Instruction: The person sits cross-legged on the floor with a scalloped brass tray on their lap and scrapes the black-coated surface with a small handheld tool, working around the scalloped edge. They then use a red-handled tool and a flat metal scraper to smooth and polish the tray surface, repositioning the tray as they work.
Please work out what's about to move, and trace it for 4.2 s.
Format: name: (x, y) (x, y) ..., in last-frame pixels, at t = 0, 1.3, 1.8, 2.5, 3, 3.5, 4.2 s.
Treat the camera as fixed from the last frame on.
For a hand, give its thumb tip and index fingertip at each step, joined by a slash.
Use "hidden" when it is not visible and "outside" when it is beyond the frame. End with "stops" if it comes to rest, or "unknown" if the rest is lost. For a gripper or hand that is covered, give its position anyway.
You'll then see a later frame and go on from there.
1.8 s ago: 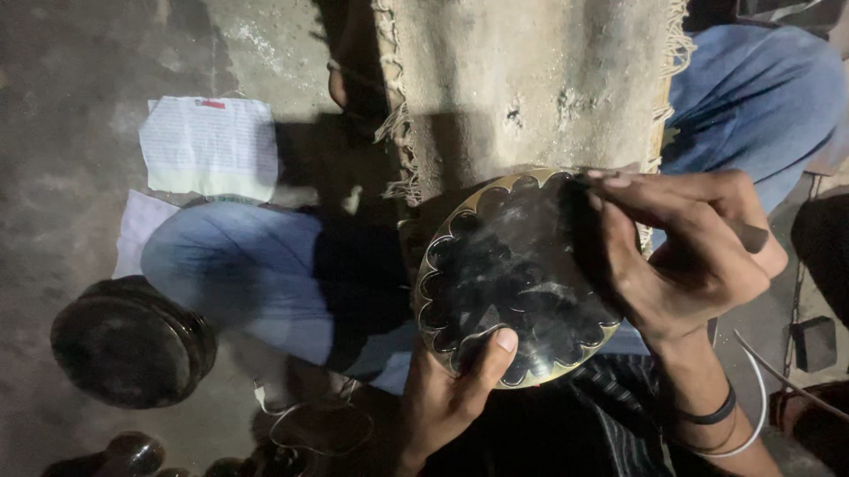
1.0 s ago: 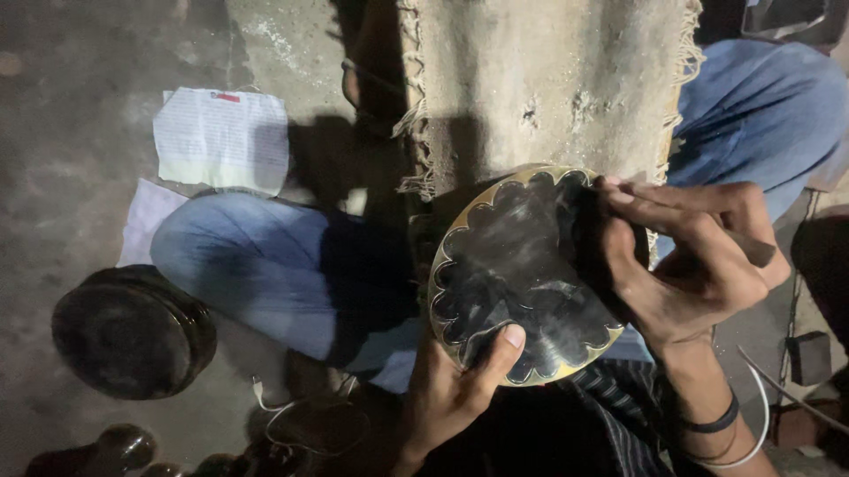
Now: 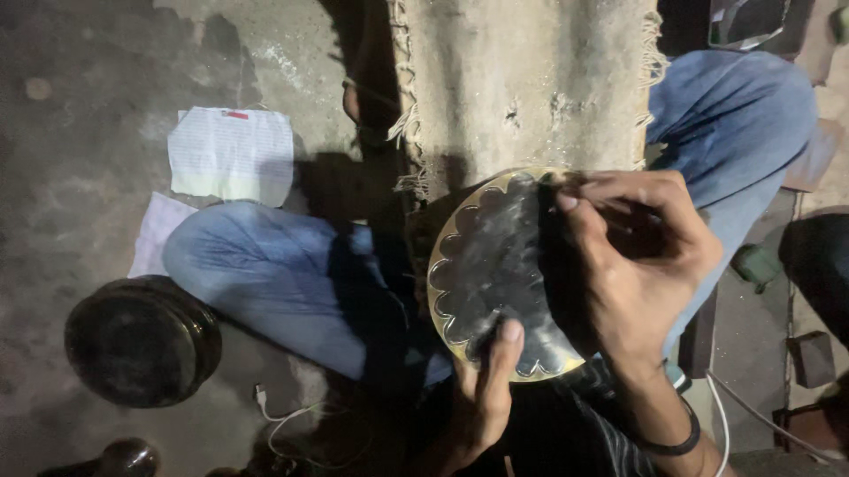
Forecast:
round black-coated brass tray with scalloped pattern: (525, 274) (515, 262) (512, 264) (498, 251) (494, 249) (495, 255) (498, 257)
small metal engraving tool: (621, 209) (589, 185) (582, 194) (665, 171) (654, 166) (673, 194) (643, 204)
left hand: (529, 355)/(521, 334) (499, 315)/(478, 277) (497, 313)/(482, 277) (455, 288)/(441, 277) (455, 300)/(450, 281) (460, 306)/(452, 295) (476, 324)/(473, 301)
right hand: (577, 203)/(596, 195) (538, 169)/(542, 168) (529, 187)/(533, 178) (601, 168)/(623, 155) (598, 169)/(611, 158) (611, 181)/(625, 175) (592, 183)/(605, 186)

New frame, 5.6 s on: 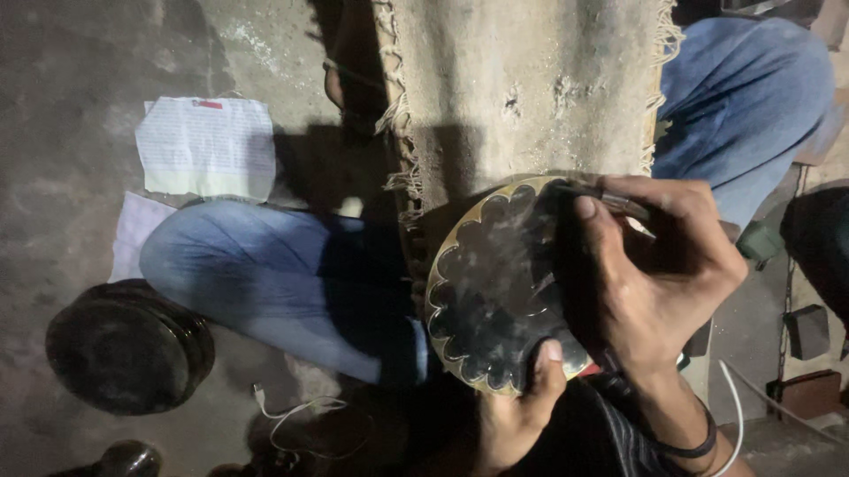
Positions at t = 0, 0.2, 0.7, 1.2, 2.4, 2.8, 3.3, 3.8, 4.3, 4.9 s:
round black-coated brass tray with scalloped pattern: (529, 284) (529, 283) (526, 285) (528, 286) (513, 257) (514, 261) stops
small metal engraving tool: (647, 212) (631, 212) (621, 225) (626, 230) (691, 182) (692, 191) (693, 228) (684, 219) (684, 225) (678, 235)
left hand: (556, 359)/(549, 339) (553, 350)/(549, 341) (544, 354)/(542, 335) (545, 354)/(545, 332) (513, 336)/(511, 302) (502, 321)/(488, 262) (508, 338)/(505, 292) (512, 325)/(495, 280) (510, 322)/(500, 274) (511, 324)/(483, 269)
right hand: (591, 203)/(617, 186) (572, 197)/(592, 190) (569, 207)/(574, 212) (569, 223)/(578, 211) (631, 176)/(642, 161) (629, 182)/(639, 170) (637, 209)/(650, 206) (630, 190)/(648, 190) (621, 192)/(639, 192) (618, 203)/(627, 200)

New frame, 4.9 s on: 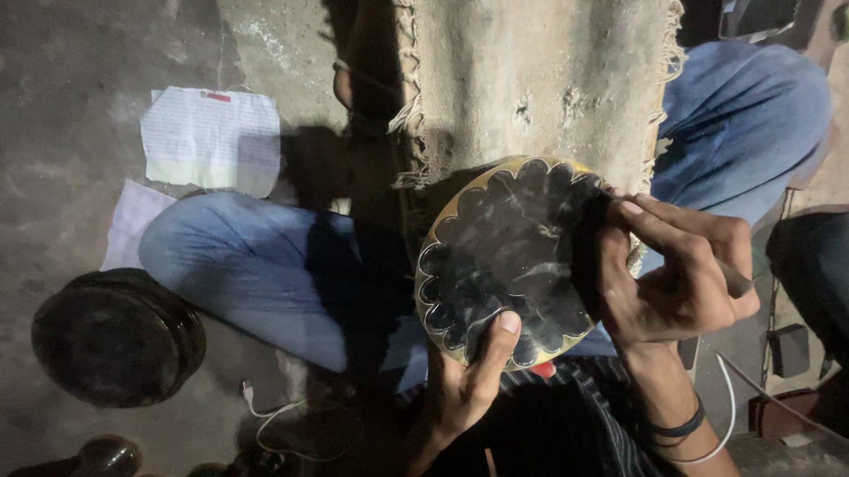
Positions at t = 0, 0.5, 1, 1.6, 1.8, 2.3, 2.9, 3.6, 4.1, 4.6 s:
round black-coated brass tray with scalloped pattern: (517, 265) (520, 266) (539, 283) (624, 283) (632, 302) (619, 272) (578, 233) (561, 210) (556, 213) (556, 222)
small metal engraving tool: (679, 241) (682, 247) (695, 320) (816, 289) (824, 267) (774, 306) (593, 308) (557, 315) (547, 315) (545, 311)
left hand: (511, 324)/(485, 270) (511, 327)/(487, 277) (537, 346)/(535, 296) (502, 353)/(500, 351) (556, 395)/(543, 358) (536, 348)/(491, 268) (546, 358)/(447, 254) (524, 341)/(447, 250) (518, 341)/(448, 251) (508, 343)/(446, 247)
right hand: (621, 208)/(632, 206) (611, 217)/(631, 216) (661, 270)/(675, 295) (761, 253)/(756, 268) (756, 250)/(749, 228) (684, 311)/(693, 246) (554, 314)/(584, 284) (508, 300)/(525, 301) (495, 300)/(513, 304) (492, 301)/(505, 306)

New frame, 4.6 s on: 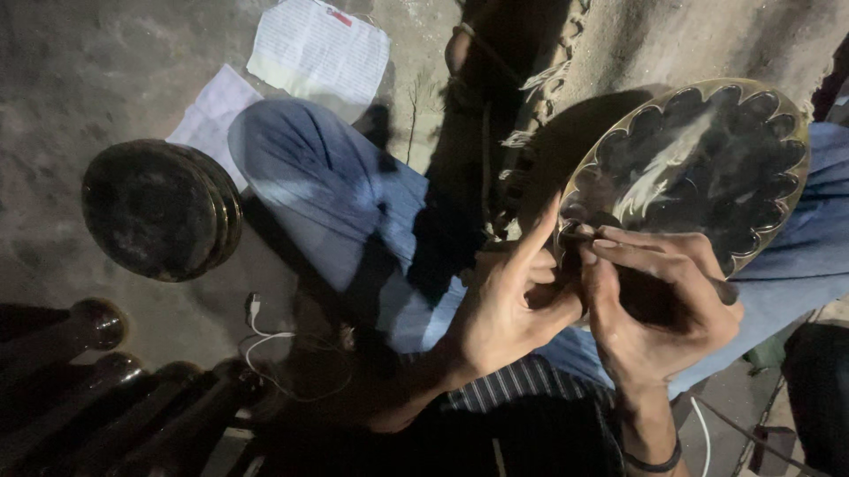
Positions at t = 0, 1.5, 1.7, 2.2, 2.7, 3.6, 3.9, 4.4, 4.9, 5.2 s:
round black-coated brass tray with scalloped pattern: (682, 189) (699, 219) (698, 215) (696, 202) (696, 199) (694, 206) (696, 210) (697, 230) (701, 236) (706, 239)
small metal engraving tool: (650, 264) (682, 233) (749, 229) (663, 273) (663, 276) (670, 269) (675, 270) (673, 267) (674, 256) (665, 255)
left hand: (577, 301)/(553, 188) (591, 284)/(579, 181) (591, 284)/(579, 185) (580, 288)/(572, 183) (575, 283)/(572, 184) (579, 282)/(575, 188) (576, 281)/(577, 188) (556, 263)/(578, 195) (560, 262)/(583, 195) (563, 262)/(582, 197)
right hand: (592, 245)/(609, 250) (617, 264)/(614, 243) (664, 231)/(687, 217) (619, 256)/(644, 249) (603, 255)/(618, 262) (609, 260)/(619, 252) (612, 265)/(622, 252) (610, 284)/(612, 263) (614, 291)/(609, 265) (624, 297)/(613, 279)

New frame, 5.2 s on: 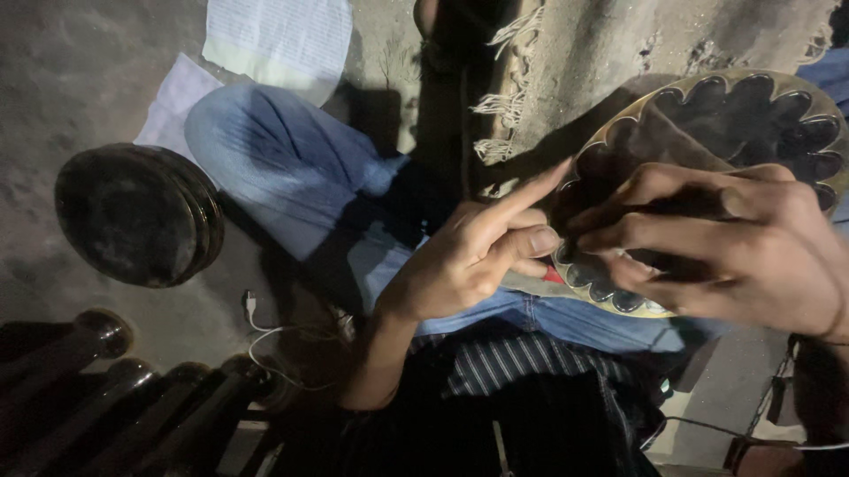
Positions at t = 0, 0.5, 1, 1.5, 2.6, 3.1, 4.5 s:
round black-coated brass tray with scalloped pattern: (700, 193) (699, 163) (718, 174) (690, 136) (683, 129) (689, 140) (694, 181)
small metal engraving tool: (657, 215) (730, 238) (694, 230) (659, 247) (652, 240) (660, 227) (677, 211)
left hand: (544, 234)/(561, 159) (586, 275)/(553, 173) (589, 255)/(593, 203) (579, 278)/(531, 171) (565, 263)/(537, 168) (571, 253)/(552, 151) (566, 255)/(565, 156)
right hand: (614, 265)/(601, 247) (681, 247)/(718, 235) (633, 218)/(665, 213) (600, 229)/(632, 221) (591, 219)/(604, 227) (595, 204)/(608, 216) (605, 244)/(602, 228)

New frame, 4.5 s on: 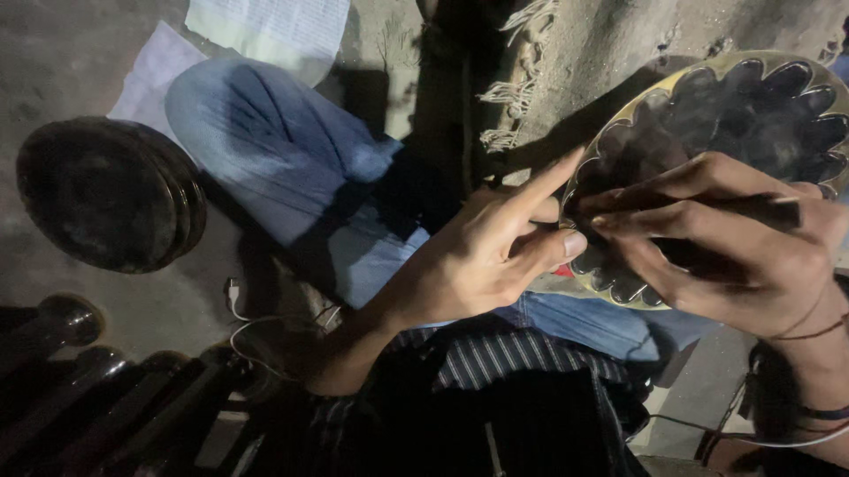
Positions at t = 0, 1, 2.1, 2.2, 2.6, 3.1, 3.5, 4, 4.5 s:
round black-coated brass tray with scalloped pattern: (710, 180) (722, 178) (732, 133) (735, 129) (729, 131) (722, 134) (717, 134) (721, 150) (720, 158)
small metal engraving tool: (690, 211) (801, 223) (695, 239) (695, 237) (687, 241) (679, 250) (678, 241) (690, 214) (704, 214)
left hand: (573, 251)/(576, 150) (592, 249)/(592, 133) (600, 254)/(572, 137) (597, 251)/(573, 133) (593, 248)/(573, 138) (585, 249)/(573, 137) (582, 246)/(565, 142) (576, 211)/(586, 140) (575, 202)/(587, 140)
right hand: (613, 241)/(613, 225) (790, 227)/(813, 229) (636, 218)/(666, 216) (632, 213)/(658, 219) (625, 213)/(644, 227) (612, 229)/(635, 233) (605, 231)/(630, 223) (624, 221)/(647, 200) (632, 223)/(645, 211)

